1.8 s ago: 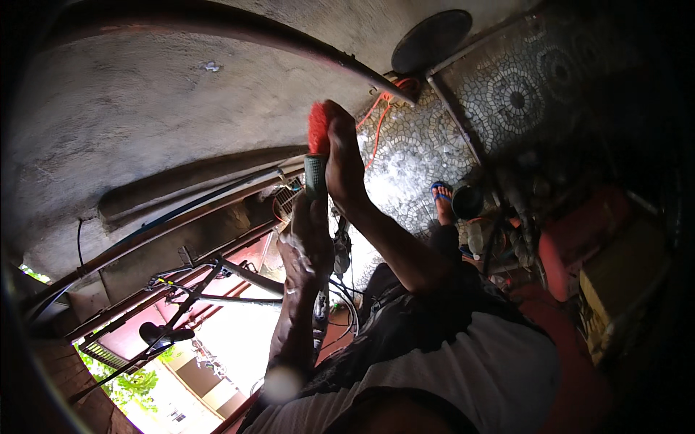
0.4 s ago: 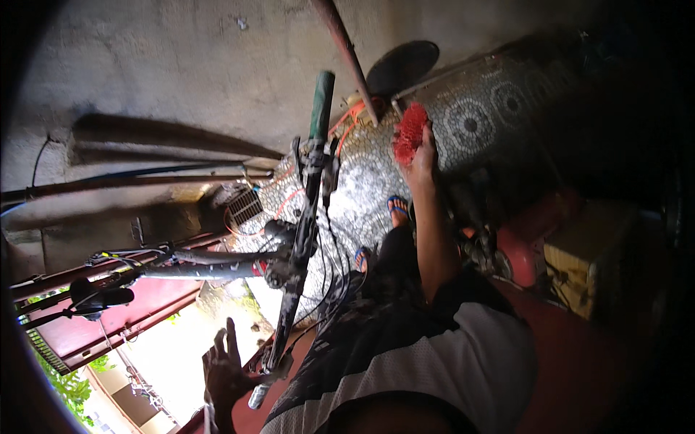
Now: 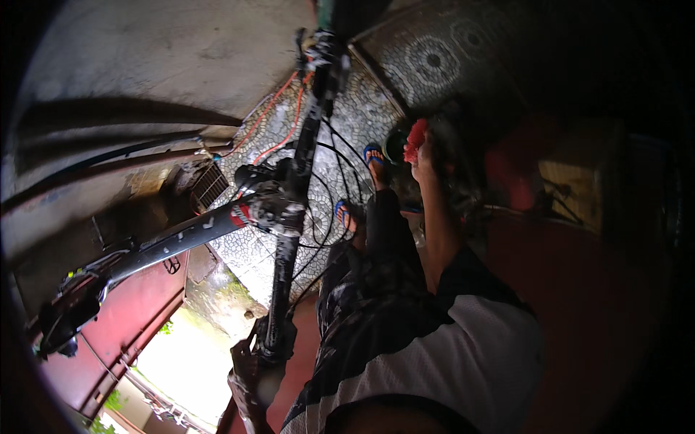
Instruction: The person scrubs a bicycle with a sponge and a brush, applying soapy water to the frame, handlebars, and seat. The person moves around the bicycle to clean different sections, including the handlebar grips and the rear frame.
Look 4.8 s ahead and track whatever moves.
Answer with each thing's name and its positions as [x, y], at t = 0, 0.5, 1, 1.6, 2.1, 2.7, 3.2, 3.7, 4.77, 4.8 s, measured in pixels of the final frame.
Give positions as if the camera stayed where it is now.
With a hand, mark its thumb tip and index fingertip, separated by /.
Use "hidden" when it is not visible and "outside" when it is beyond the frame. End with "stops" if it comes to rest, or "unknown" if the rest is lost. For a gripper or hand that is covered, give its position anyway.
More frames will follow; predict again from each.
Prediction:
red scrub brush: [415, 141] [400, 172] [403, 163] [408, 150] [282, 157] [246, 210] [234, 299] [261, 336] [291, 327] [304, 338]
black bicycle frame with green grips: [185, 237] [209, 175] [214, 183] [159, 253] [147, 239] [142, 285] [145, 305] [148, 270] [146, 258] [147, 258]
left hand: [285, 358]/[249, 328] [304, 295]/[279, 274] [300, 259]/[276, 248] [278, 346]/[253, 332] [264, 348]/[251, 330] [250, 343]/[232, 324] [258, 359]/[243, 330] [303, 320]/[283, 303] [342, 324]/[313, 306] [342, 323]/[315, 306]
right hand: [428, 129]/[415, 132] [398, 166]/[404, 164] [383, 167]/[390, 160] [405, 146]/[406, 145] [312, 152]/[296, 124] [269, 219]/[248, 206] [252, 313]/[230, 307] [280, 337]/[257, 330] [305, 341]/[304, 328] [306, 341]/[304, 328]

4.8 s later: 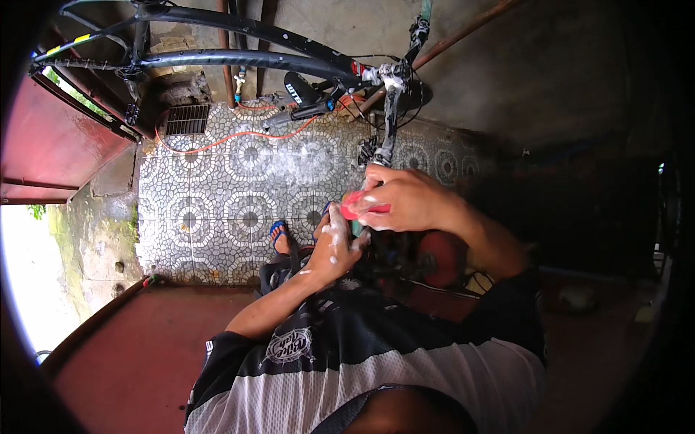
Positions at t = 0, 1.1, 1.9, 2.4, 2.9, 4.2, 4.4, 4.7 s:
red scrub brush: [361, 205] [396, 155] [390, 153] [375, 160] [367, 179] [386, 162] [395, 134] [393, 117]
black bicycle frame with green grips: [250, 38] [261, 42] [266, 43] [259, 39] [256, 37] [262, 43] [273, 44] [282, 40]
left hand: [363, 235]/[342, 208] [382, 205]/[366, 189] [370, 205]/[358, 190] [369, 212]/[353, 191] [371, 213]/[366, 208] [384, 194]/[375, 186] [380, 182]/[376, 184] [366, 170]/[372, 184]
right hand: [373, 200]/[374, 189] [402, 173]/[401, 166] [386, 179]/[388, 172] [368, 191]/[362, 175] [366, 207]/[362, 190] [391, 168]/[393, 152] [392, 149]/[397, 138] [389, 141]/[392, 130]

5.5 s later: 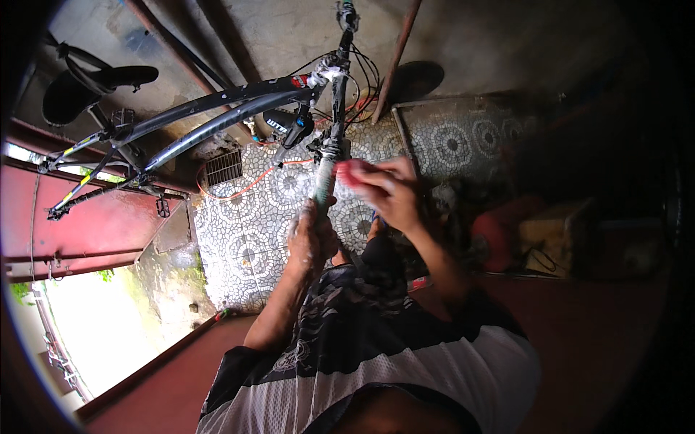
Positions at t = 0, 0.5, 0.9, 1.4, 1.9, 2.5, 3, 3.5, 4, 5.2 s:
red scrub brush: [352, 175] [346, 177] [344, 181] [314, 148] [314, 117] [312, 138] [315, 145] [318, 145] [360, 188] [340, 155]
black bicycle frame with green grips: [212, 106] [211, 107] [213, 106] [212, 101] [216, 97] [216, 103] [215, 107] [218, 107] [208, 108] [199, 96]
left hand: [309, 201]/[334, 203] [308, 207]/[330, 210] [315, 206]/[333, 211] [322, 220]/[319, 199] [327, 199]/[342, 200] [332, 184]/[342, 209] [321, 205]/[339, 213] [322, 194]/[344, 207] [351, 231]/[348, 228] [360, 179]/[336, 179]
right hand: [352, 186]/[354, 168] [340, 192]/[342, 173] [348, 199]/[348, 179] [327, 176]/[327, 156] [322, 135]/[323, 114] [313, 156]/[315, 135] [315, 163]/[319, 139] [318, 160]/[322, 139] [354, 196]/[353, 173] [368, 162]/[343, 163]

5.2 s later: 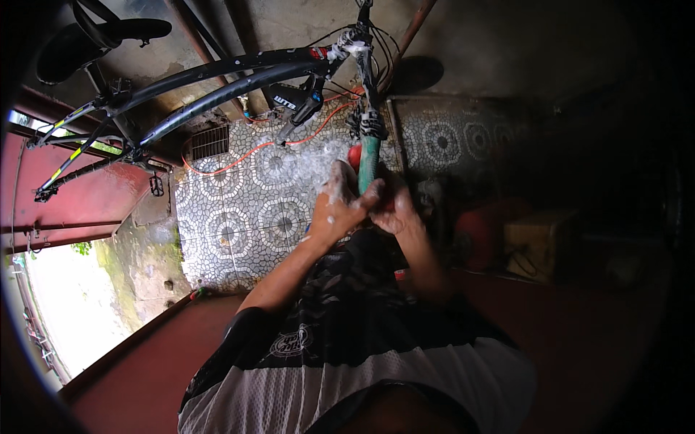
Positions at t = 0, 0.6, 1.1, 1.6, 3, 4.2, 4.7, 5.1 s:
red scrub brush: [355, 156] [361, 156] [372, 126] [444, 138] hidden hidden hidden hidden
black bicycle frame with green grips: [215, 75] [212, 81] [210, 78] [237, 73] hidden [226, 92] [236, 80] [247, 84]
yellow-green soapy sponge: hidden hidden hidden hidden [381, 208] [264, 67] [307, 32] [367, 67]
left hand: [377, 186]/[351, 181] [400, 189]/[390, 175] [409, 182]/[396, 168] [357, 204]/[349, 197] [327, 225]/[311, 227] [133, 147]/[121, 146] [141, 125]/[131, 128] [140, 125]/[131, 128]
right hand: [382, 167]/[358, 165] [373, 164]/[372, 153] [373, 132]/[381, 123] [443, 144]/[446, 138] [386, 210]/[385, 207] [257, 75]/[257, 63] [306, 47]/[303, 28] [342, 71]/[366, 69]

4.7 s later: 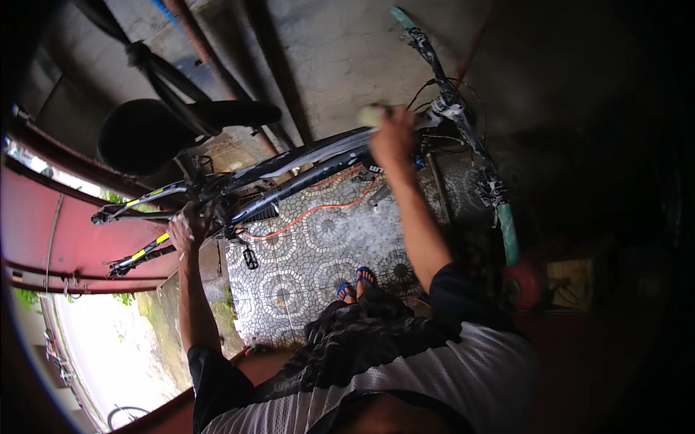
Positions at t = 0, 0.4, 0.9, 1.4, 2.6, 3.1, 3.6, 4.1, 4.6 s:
black bicycle frame with green grips: [304, 161] [316, 164] [304, 165] [304, 176] [304, 168] [298, 166] [300, 166] [301, 161] [294, 166]
yellow-green soapy sponge: [375, 116] [427, 144] [395, 166] [429, 165] [387, 161] [389, 152] [401, 166] [404, 156] [260, 207]
right hand: [375, 132]/[371, 112] [406, 150]/[425, 145] [400, 170]/[413, 161] [436, 152]/[433, 143] [362, 173]/[377, 163] [372, 162]/[378, 150] [392, 166]/[390, 162] [410, 146]/[408, 142] [266, 208]/[266, 195]

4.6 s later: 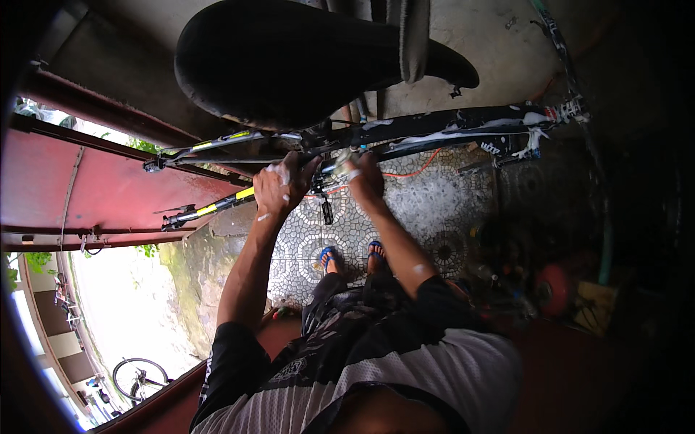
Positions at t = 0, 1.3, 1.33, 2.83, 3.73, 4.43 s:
black bicycle frame with green grips: [418, 127] [419, 146] [425, 149] [397, 151] [393, 151] [374, 145]
yellow-green soapy sponge: [346, 165] [340, 135] [344, 124] [349, 105] [350, 110] [294, 117]
left hand: [315, 162]/[298, 163] [316, 172]/[310, 156] [318, 172]/[311, 154] [308, 177]/[308, 171] [325, 167]/[323, 151] [277, 193]/[263, 190]
right hand: [354, 167]/[355, 152] [348, 167]/[353, 148] [355, 168]/[356, 152] [345, 105]/[344, 101] [348, 130]/[358, 109] [299, 155]/[299, 146]

